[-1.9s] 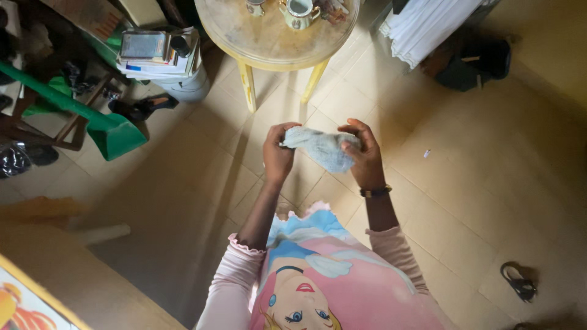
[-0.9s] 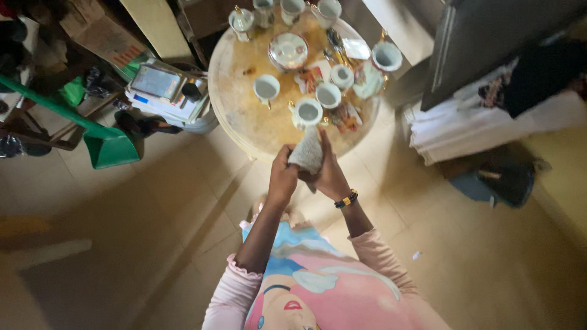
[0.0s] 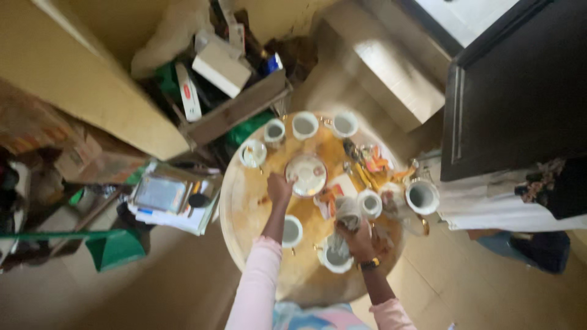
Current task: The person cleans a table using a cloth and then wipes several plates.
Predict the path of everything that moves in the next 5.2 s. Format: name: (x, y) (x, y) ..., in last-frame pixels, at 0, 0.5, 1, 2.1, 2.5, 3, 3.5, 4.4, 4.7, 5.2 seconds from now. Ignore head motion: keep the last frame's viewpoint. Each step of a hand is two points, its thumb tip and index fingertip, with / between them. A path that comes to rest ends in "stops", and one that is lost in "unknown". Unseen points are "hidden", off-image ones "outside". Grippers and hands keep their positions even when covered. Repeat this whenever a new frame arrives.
light grey cloth: (344, 225) (338, 208) (354, 228) outside outside outside outside outside outside outside
white saucer with maroon rim: (305, 174) (305, 175) (307, 179) outside outside outside outside outside outside outside
left hand: (298, 178)/(282, 179) (295, 178)/(282, 181) (292, 182)/(283, 185) outside outside outside outside outside outside outside
right hand: (338, 224)/(346, 210) (330, 207)/(333, 196) (343, 233)/(349, 220) outside outside outside outside outside outside outside

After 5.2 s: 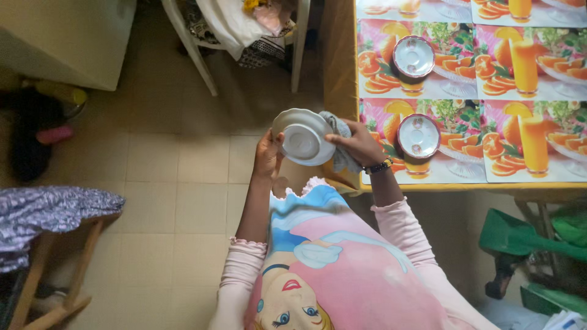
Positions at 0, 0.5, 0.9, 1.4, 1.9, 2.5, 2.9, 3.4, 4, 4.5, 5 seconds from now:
light grey cloth: (341, 142) (311, 60) (363, 28) (389, 3) outside outside outside outside outside outside outside
white saucer with maroon rim: (303, 138) (305, 79) (347, 18) (369, 3) outside outside outside outside outside outside outside
left hand: (280, 135)/(285, 131) (309, 83)/(302, 76) (342, 27)/(336, 21) (364, 11)/(367, 2) outside outside outside outside outside outside outside
right hand: (328, 139)/(324, 129) (309, 56)/(319, 52) (381, 8)/(367, 12) outside/(398, 5) outside outside outside outside outside outside outside

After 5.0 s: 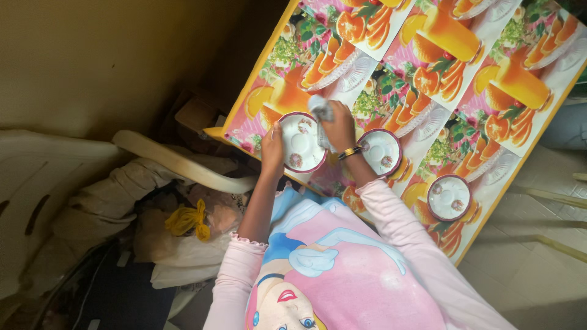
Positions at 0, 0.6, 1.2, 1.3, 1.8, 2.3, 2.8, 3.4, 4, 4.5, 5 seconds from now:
light grey cloth: (322, 116) (334, 135) (328, 131) (328, 130) (326, 129) (328, 130) (332, 127) (329, 128) (335, 131) (337, 161) (353, 228)
white saucer with maroon rim: (300, 142) (301, 118) (300, 108) stops
left hand: (273, 123)/(287, 125) (282, 120)/(278, 110) (275, 107)/(274, 92) (276, 106)/(275, 92) (280, 122)/(279, 119) (280, 118)/(275, 115) (304, 131)/(303, 113) (301, 131)/(303, 114) (301, 138)/(307, 124) (299, 162)/(308, 159) (319, 208)/(332, 202)
right hand: (324, 122)/(320, 104) (325, 129)/(328, 123) (320, 125)/(324, 120) (320, 125)/(324, 119) (318, 125)/(323, 119) (320, 126)/(324, 121) (324, 120)/(329, 116) (321, 122)/(328, 115) (327, 127)/(332, 121) (336, 155)/(335, 151) (361, 221)/(365, 210)

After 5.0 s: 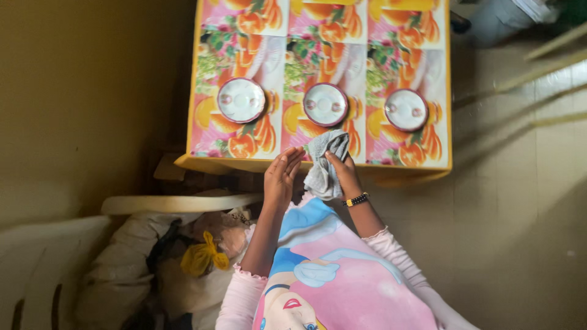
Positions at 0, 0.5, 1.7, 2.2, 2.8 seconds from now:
light grey cloth: (325, 163) (396, 190) outside outside outside
left hand: (284, 158)/(294, 149) (361, 175)/(373, 169) outside outside outside
right hand: (327, 152)/(326, 144) (402, 183)/(399, 176) outside outside outside

